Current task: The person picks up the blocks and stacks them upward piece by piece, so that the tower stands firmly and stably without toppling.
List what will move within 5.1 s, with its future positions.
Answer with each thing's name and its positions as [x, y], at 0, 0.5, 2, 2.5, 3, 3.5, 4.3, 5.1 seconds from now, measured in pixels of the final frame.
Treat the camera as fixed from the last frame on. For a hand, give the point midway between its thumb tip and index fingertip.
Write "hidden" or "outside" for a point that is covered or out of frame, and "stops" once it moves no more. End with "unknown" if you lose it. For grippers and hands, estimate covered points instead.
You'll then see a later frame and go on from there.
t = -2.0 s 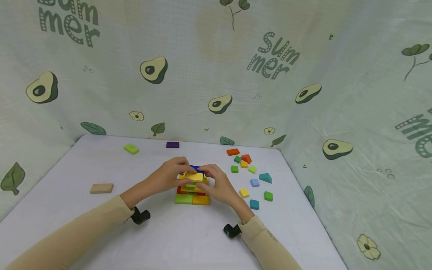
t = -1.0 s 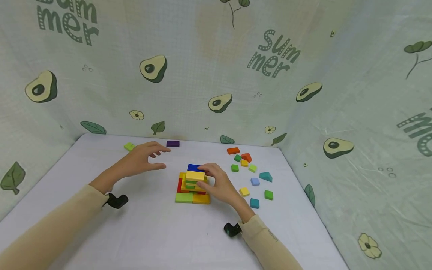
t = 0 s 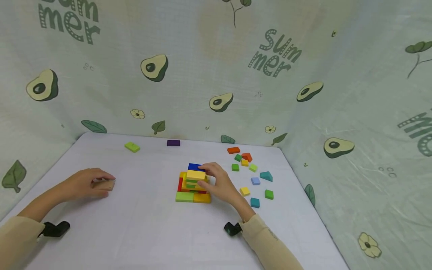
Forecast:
plain wooden rectangular block: [104, 184] [107, 185] [190, 165] [195, 165] stops
left hand: [108, 189] [107, 189] [193, 167] [194, 167] [196, 168] [192, 163] [140, 151] [133, 154]

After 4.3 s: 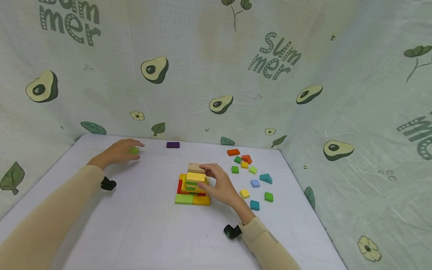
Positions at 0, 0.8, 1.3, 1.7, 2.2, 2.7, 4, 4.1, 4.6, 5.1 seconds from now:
lime green rectangular block: [134, 150] [133, 153] [138, 160] [152, 163] [175, 170] [190, 173] [196, 174] stops
left hand: [140, 152] [133, 156] [137, 162] [152, 166] [176, 173] [190, 177] [195, 178] [195, 177] [192, 173] [192, 174]

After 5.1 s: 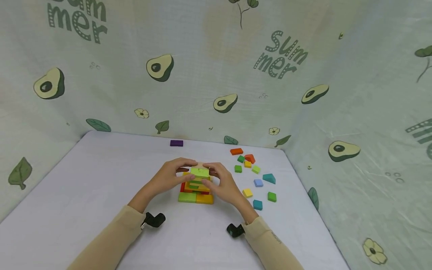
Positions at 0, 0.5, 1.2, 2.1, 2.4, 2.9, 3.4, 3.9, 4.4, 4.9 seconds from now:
green square block: [238, 169] [238, 169] [238, 169] [236, 170] [226, 161] [205, 163] [201, 164] [197, 164] stops
right hand: [203, 175] [205, 174] [237, 170] [238, 171] [228, 163] [206, 165] [204, 166] [200, 166] [199, 166] [220, 164]

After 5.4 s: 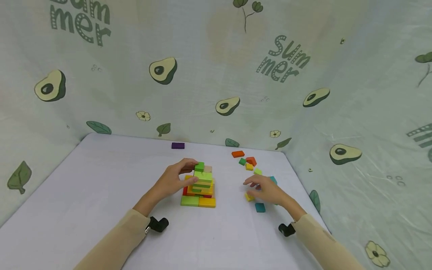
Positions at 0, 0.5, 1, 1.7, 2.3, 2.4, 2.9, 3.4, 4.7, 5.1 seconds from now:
yellow square block: [249, 197] [250, 196] [238, 185] [211, 168] stops
teal square block: [260, 207] [260, 207] [260, 207] [260, 207] [260, 207] [260, 207] [260, 207] [260, 207] [237, 187] [215, 177]
right hand: [247, 191] [251, 199] [239, 188] [211, 170] [208, 170] [207, 170] [217, 169] [253, 196] [238, 192] [216, 181]

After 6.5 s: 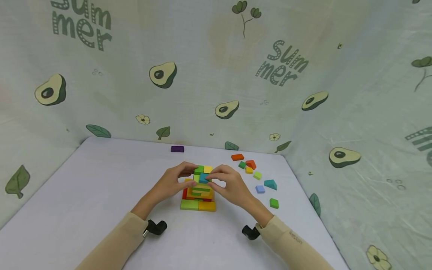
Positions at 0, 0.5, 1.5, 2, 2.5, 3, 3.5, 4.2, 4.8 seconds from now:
green square block: [274, 203] [274, 203] [274, 203] [274, 203] [274, 203] [275, 202] [253, 191] [215, 176] [209, 177]
right hand: [208, 184] [204, 183] [202, 183] [222, 184] [271, 203] [277, 206] [255, 195] [215, 179] [210, 181]

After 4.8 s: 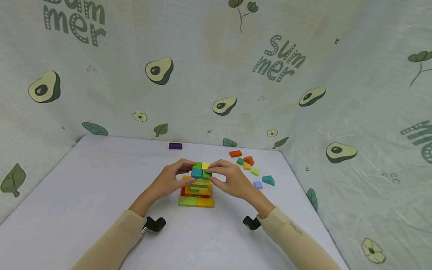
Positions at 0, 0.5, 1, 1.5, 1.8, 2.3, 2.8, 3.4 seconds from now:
light blue square block: [258, 184] [258, 184] [258, 184] [258, 184] [258, 184] [257, 185] [251, 182] [216, 164]
right hand: [207, 178] [207, 178] [207, 179] [232, 175] [255, 183] [261, 188] [253, 185] [218, 168]

